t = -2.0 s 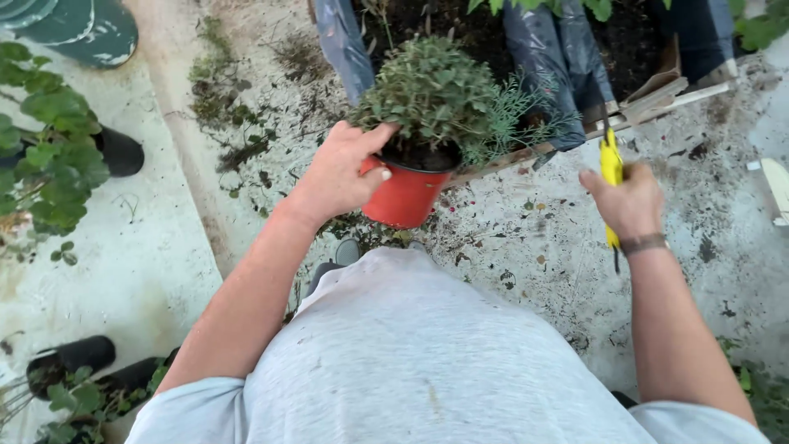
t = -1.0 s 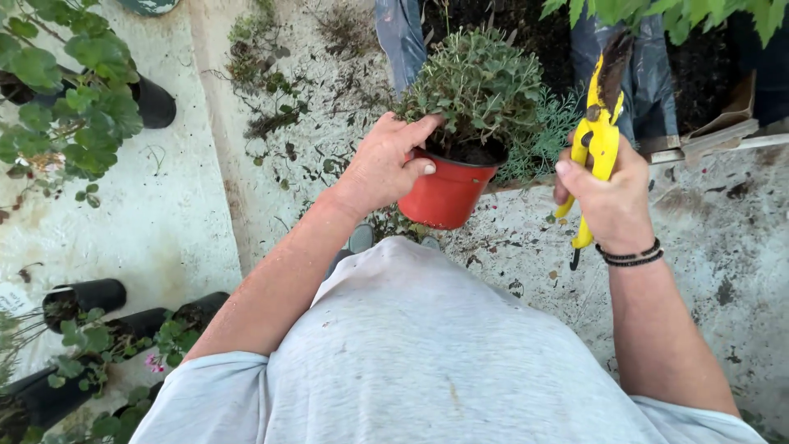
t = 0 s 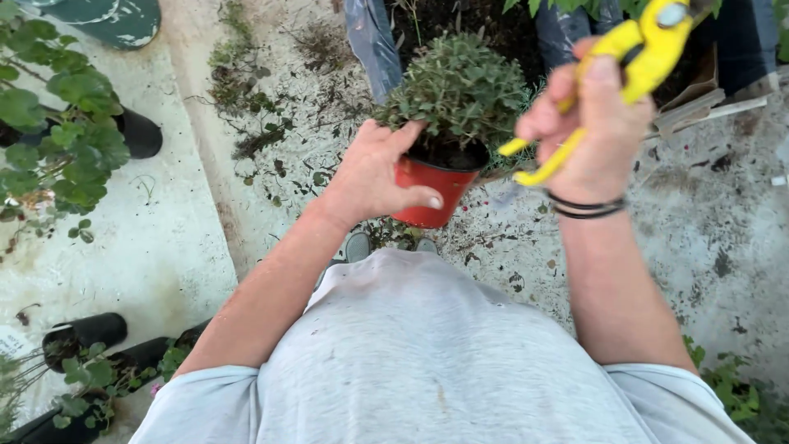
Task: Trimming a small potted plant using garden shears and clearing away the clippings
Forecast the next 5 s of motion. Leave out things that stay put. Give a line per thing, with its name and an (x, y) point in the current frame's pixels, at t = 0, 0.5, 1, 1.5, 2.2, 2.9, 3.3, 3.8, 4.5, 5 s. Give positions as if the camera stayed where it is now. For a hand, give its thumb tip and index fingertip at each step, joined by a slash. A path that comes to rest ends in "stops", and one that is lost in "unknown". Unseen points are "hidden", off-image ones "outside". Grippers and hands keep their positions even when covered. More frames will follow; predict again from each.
small leafy plant in a red pot: (449, 131) (436, 131) (452, 139) (451, 135) (448, 128) (445, 125) (437, 123) (432, 123) (422, 129) (422, 131)
yellow garden shears: (629, 62) (537, 57) (596, 82) (686, 122) (674, 89) (659, 102) (648, 119) stops
left hand: (442, 207)/(428, 130) (454, 215)/(428, 143) (441, 190)/(427, 138) (424, 191)/(423, 137) (426, 179)/(420, 137) (421, 175)/(419, 134) (425, 177)/(428, 131) (414, 178)/(422, 128) (395, 167)/(412, 120) (396, 172)/(400, 120)
right hand: (594, 57)/(577, 55) (496, 65)/(490, 58) (544, 96)/(542, 84) (656, 151)/(685, 143) (669, 109)/(693, 109) (662, 112)/(686, 90) (438, 150)/(413, 144) (435, 139)/(425, 136) (492, 170)/(493, 180) (443, 178)/(437, 159)

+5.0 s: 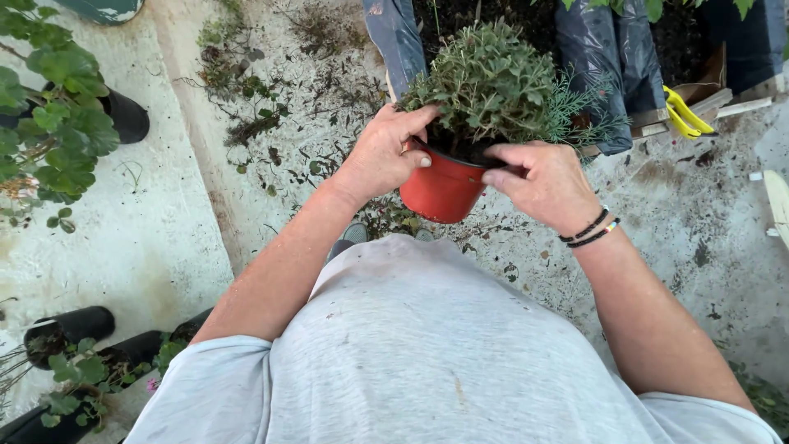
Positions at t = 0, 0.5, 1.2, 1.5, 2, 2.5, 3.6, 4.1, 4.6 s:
small leafy plant in a red pot: (469, 121) (475, 118) (477, 118) (484, 122) (490, 131) (489, 133) (496, 88) (498, 113) (489, 124)
left hand: (437, 163)/(445, 109) (432, 156)/(438, 122) (444, 151)/(454, 119) (449, 137)/(445, 144) (451, 136)/(443, 149) (444, 143)/(437, 124) (454, 147)/(450, 107) (424, 167)/(448, 128) (421, 178)/(432, 149)
right hand: (491, 170)/(483, 151) (501, 164)/(496, 156) (489, 144)/(469, 113) (483, 150)/(464, 113) (473, 161)/(463, 118) (518, 164)/(481, 121) (495, 155)/(501, 105) (495, 165)/(494, 158) (481, 177)/(484, 176)

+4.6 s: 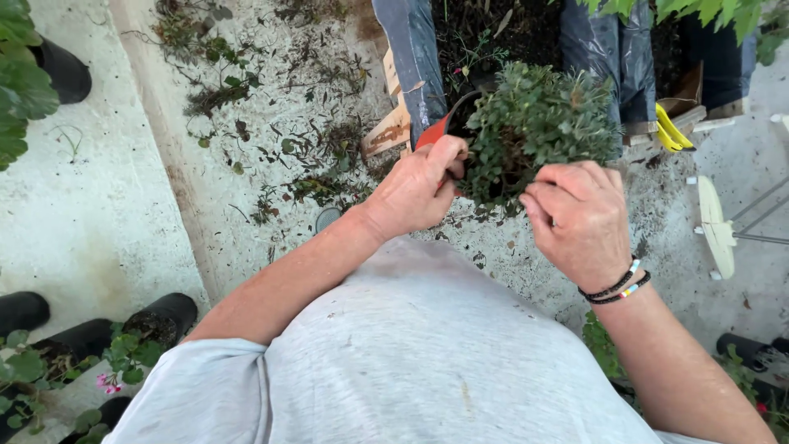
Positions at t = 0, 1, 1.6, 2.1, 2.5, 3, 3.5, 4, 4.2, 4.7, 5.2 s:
small leafy plant in a red pot: (524, 133) (519, 143) (509, 142) (513, 151) (516, 150) (513, 161) (511, 153) stops
yellow garden shears: (669, 130) (669, 130) (669, 130) (669, 130) (669, 130) (669, 130) (657, 110) (739, 152) outside (732, 110) outside
left hand: (448, 183)/(465, 155) (462, 176)/(458, 174) (442, 175)/(439, 184) (446, 187)/(447, 188) (476, 204)/(460, 198) (496, 183)/(496, 181) (515, 174)/(515, 176) (455, 169)/(480, 153) (492, 159)/(523, 158) (497, 227)/(498, 225) (447, 229)/(489, 246)
right hand: (523, 192)/(526, 191) (518, 189)/(523, 164) (501, 167)/(498, 163) (511, 160)/(507, 152) (543, 163)/(531, 159) (748, 136)/(745, 112) (660, 135)/(669, 121) (743, 184)/(736, 177) (772, 247)/outside (567, 187)/(673, 105) outside

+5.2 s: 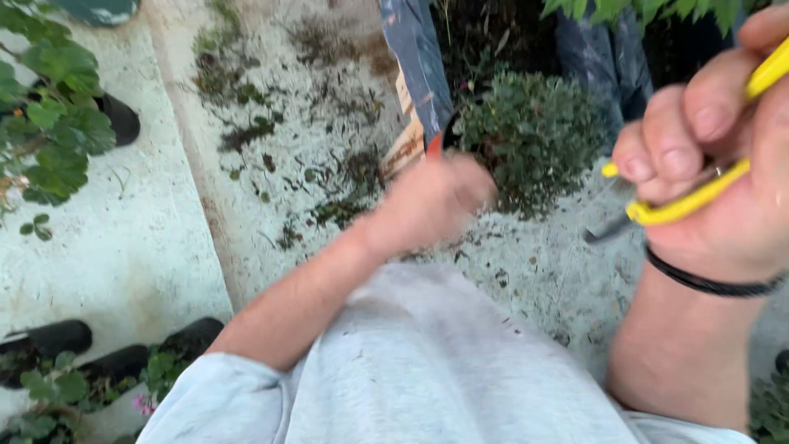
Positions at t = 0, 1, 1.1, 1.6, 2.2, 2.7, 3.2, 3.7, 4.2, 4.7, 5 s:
yellow garden shears: (734, 154) (512, 229) (510, 223) (493, 213) (508, 221) (525, 209) (536, 217) (544, 95) (584, 99) stops
left hand: (456, 189)/(494, 201) (460, 142)/(458, 143) (459, 141)/(457, 142) (457, 149)/(441, 151) (363, 128)/(382, 120) (443, 151)/(478, 149) (495, 134)/(479, 144) (486, 143)/(492, 146) (394, 138)/(411, 130) (469, 154)/(482, 148) (481, 152)/(504, 140)
right hand: outside/(750, 40) (504, 260)/(493, 262) (502, 254)/(493, 262) (484, 231)/(477, 246) (499, 242)/(491, 252) (514, 235)/(498, 241) (524, 253)/(507, 245) (490, 140)/(554, 101) (535, 140)/(575, 118) (542, 130)/(581, 117) (542, 121)/(577, 105)

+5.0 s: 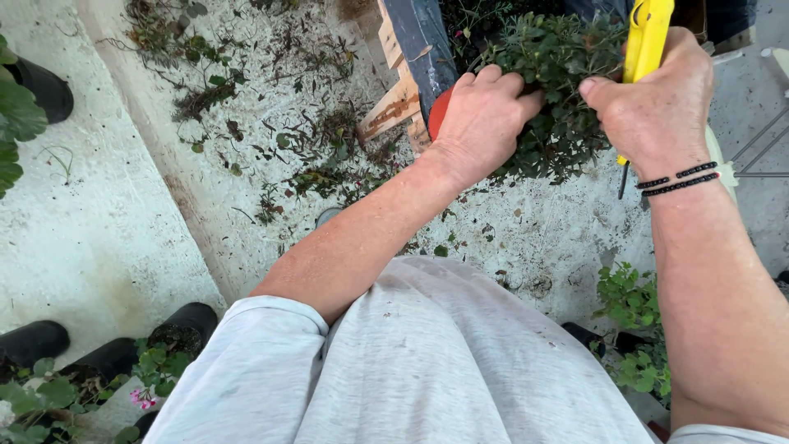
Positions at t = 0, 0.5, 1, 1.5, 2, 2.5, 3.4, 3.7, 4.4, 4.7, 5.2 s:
left hand: (510, 118)/(537, 103) (532, 114)/(533, 112) outside/(400, 13) (501, 134)/(524, 137) (519, 131)/(520, 137) (516, 120)/(531, 115) (449, 28)/(458, 37) (502, 128)/(520, 143) (523, 124)/(526, 122) (408, 14)/(432, 16) (515, 170)/(537, 118)
right hand: (586, 80)/(632, 59) (586, 88)/(628, 60) (592, 92)/(630, 66) (592, 92)/(631, 68) (589, 96)/(625, 73) (592, 99)/(619, 76) (599, 113)/(622, 80) (598, 106)/(627, 81) (596, 105)/(620, 74) (595, 109)/(624, 79) (592, 106)/(615, 71)

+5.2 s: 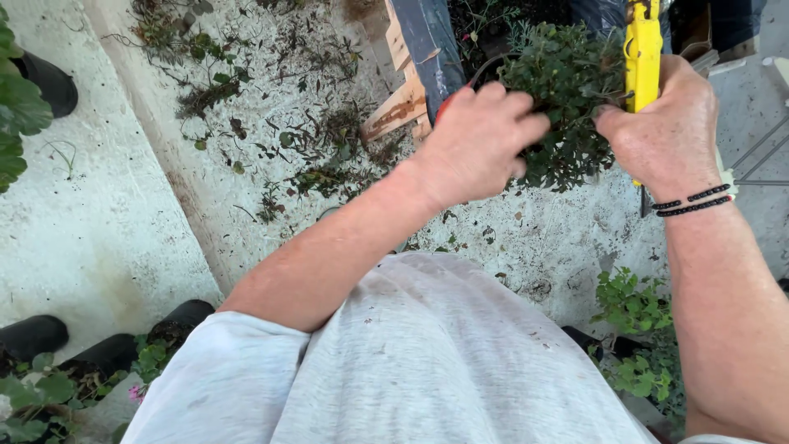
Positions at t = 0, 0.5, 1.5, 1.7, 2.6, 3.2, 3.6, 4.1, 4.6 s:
yellow garden shears: (642, 59) (642, 69) (638, 72) (637, 73) (631, 79) (635, 75) (631, 78) stops
left hand: (524, 176)/(548, 125) (492, 113)/(491, 126) (470, 143)/(496, 142) (487, 166)/(527, 157) (507, 159)/(518, 150) (528, 120)/(534, 124) (448, 127)/(471, 117) (477, 130)/(494, 132) (485, 151)/(513, 149)
right hand: (603, 114)/(627, 80) (606, 119)/(637, 83) (610, 123)/(638, 84) (610, 122)/(631, 90) (604, 131)/(633, 91) (607, 137)/(637, 89) (606, 132)/(634, 89) stops

